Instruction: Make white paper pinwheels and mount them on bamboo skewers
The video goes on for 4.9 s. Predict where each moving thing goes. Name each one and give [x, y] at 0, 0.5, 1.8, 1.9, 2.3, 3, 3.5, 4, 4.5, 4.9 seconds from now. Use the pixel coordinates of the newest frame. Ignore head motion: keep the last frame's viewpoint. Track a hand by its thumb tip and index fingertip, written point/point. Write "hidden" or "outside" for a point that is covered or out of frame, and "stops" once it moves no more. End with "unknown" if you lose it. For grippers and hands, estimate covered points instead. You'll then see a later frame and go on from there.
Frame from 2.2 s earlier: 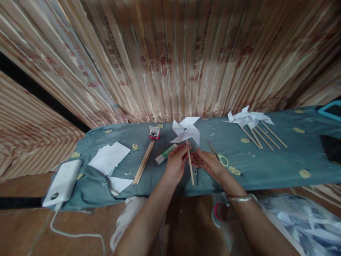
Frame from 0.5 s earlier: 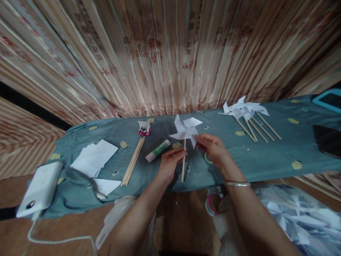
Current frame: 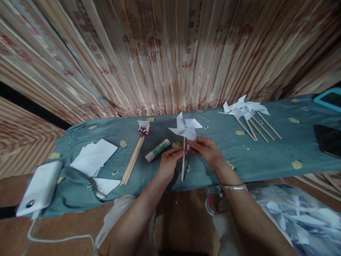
white paper pinwheel on a bamboo skewer: [186, 133] [189, 135] [199, 141] [199, 141] [198, 142] [198, 142] [197, 141] [193, 138] [191, 137] [190, 137]
left hand: [188, 150]/[186, 148] [190, 153]/[187, 151] [195, 159]/[194, 158] [195, 159]/[194, 158] [196, 160]/[195, 158] [196, 161]/[195, 159] [195, 159]/[193, 157] [192, 156]/[189, 153] stops
right hand: [185, 143]/[190, 148] [202, 131]/[198, 132] [202, 133]/[199, 132] [202, 133]/[199, 132] [200, 134]/[198, 132] [200, 136]/[199, 134] [203, 132]/[201, 132] [204, 134]/[204, 136] [199, 137]/[200, 139] [195, 140]/[196, 141]

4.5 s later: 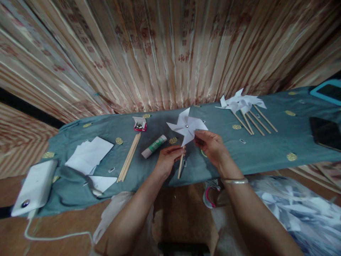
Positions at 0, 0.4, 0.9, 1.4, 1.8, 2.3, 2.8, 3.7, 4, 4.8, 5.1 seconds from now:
white paper pinwheel on a bamboo skewer: [186, 132] [186, 132] [185, 131] [181, 128] [181, 128] [183, 129] [187, 131] [182, 128] [182, 128] [180, 128] [183, 129]
right hand: [195, 132]/[196, 134] [191, 135]/[192, 137] [196, 129]/[196, 133] [189, 135]/[190, 139] [181, 139]/[187, 147] [203, 125]/[202, 133] [202, 124]/[202, 128] [189, 134]/[191, 138] [185, 136]/[188, 140] [187, 135]/[191, 143] [202, 126]/[204, 129]

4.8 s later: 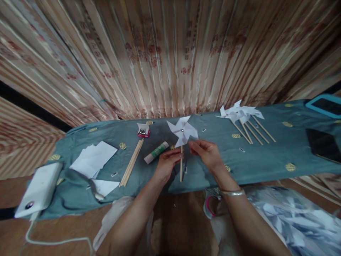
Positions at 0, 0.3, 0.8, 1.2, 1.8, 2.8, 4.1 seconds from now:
right hand: [189, 142]/[192, 150] [203, 134]/[204, 137] [192, 140]/[195, 144] [186, 144]/[191, 150] [185, 145]/[189, 154] [200, 136]/[201, 138] [189, 144]/[193, 147]

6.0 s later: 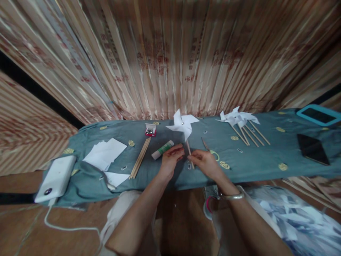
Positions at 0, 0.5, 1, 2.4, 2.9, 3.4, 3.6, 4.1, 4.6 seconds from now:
white paper pinwheel on a bamboo skewer: [184, 129] [224, 120] [225, 124] stops
left hand: [186, 151]/[183, 146] [194, 156]/[192, 152] [196, 156]/[193, 153] [204, 169]/[202, 172] unknown
right hand: [189, 156]/[191, 161] [229, 139]/[232, 142] [233, 136]/[239, 136] [196, 147]/[198, 147] [179, 158]/[179, 159] stops

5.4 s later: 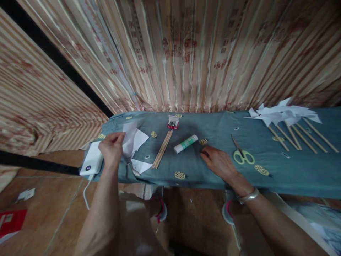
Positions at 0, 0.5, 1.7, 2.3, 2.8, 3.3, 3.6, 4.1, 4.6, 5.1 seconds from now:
square sheet of white paper: [128, 139] [201, 156] [209, 165] [208, 161] [206, 160] [206, 159] [207, 159] [209, 161] stops
left hand: [123, 133]/[123, 134] [189, 152]/[187, 153] [202, 168]/[200, 160] [199, 166]/[200, 165] [208, 185]/[213, 171] [207, 186]/[211, 168] [207, 186]/[210, 168] [201, 184]/[206, 169] [191, 184]/[194, 170] [204, 170]/[210, 154]
right hand: [202, 154]/[202, 155] [216, 147]/[208, 147] [220, 176]/[211, 175] [217, 162]/[215, 164] [215, 159]/[214, 161] [214, 158]/[215, 161] [214, 158]/[214, 160] [221, 166]/[221, 157] [227, 164]/[222, 158] [218, 165]/[217, 167]

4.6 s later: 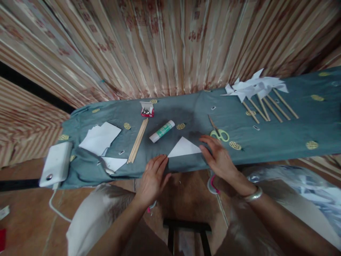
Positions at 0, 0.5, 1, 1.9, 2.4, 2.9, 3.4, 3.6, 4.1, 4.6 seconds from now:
square sheet of white paper: [184, 148] [184, 149] [189, 146] [188, 155] [184, 151] [183, 149] [181, 150] stops
left hand: [169, 173]/[170, 158] [179, 158]/[182, 141] [187, 152]/[192, 150] [178, 163]/[182, 162] [176, 159]/[177, 161] [182, 164]/[188, 151] [189, 173]/[190, 156] [190, 174]/[189, 155] [192, 176]/[189, 155] [192, 176]/[189, 154]
right hand: [201, 147]/[198, 141] [193, 150]/[192, 152] [199, 151]/[193, 154] [202, 159]/[198, 159] [196, 150]/[195, 153] [192, 148]/[193, 151] stops

